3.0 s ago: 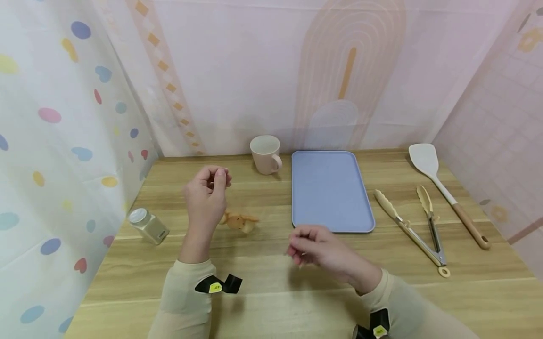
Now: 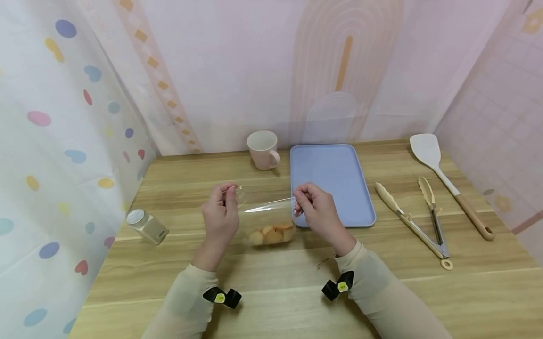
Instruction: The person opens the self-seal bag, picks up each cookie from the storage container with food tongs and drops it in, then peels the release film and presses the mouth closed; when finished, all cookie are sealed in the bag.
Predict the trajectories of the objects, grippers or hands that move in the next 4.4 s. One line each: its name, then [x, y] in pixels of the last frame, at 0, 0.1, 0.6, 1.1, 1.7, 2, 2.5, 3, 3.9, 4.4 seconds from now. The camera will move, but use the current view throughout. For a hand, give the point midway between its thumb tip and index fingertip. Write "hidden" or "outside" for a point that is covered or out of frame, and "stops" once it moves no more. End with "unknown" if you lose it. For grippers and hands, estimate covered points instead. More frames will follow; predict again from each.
left hand: [223, 186] [224, 187] [235, 190] [236, 194] [232, 192] [232, 191] [227, 193] [224, 200] [223, 204] [227, 197]

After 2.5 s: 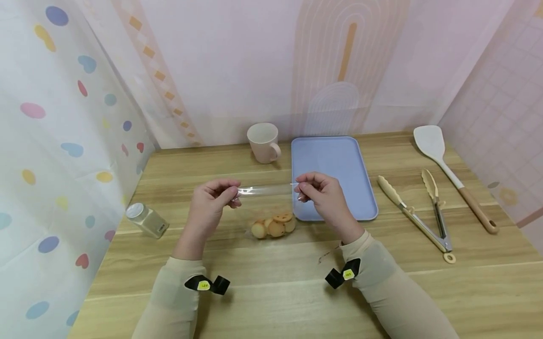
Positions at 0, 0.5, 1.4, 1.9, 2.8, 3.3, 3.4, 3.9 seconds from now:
left hand: [227, 186] [224, 193] [223, 197] [227, 191] [241, 190] [243, 194] [244, 195] [247, 199]
right hand: [285, 183] [285, 184] [287, 187] [285, 184] [283, 183] [281, 183] [278, 185] [239, 194]

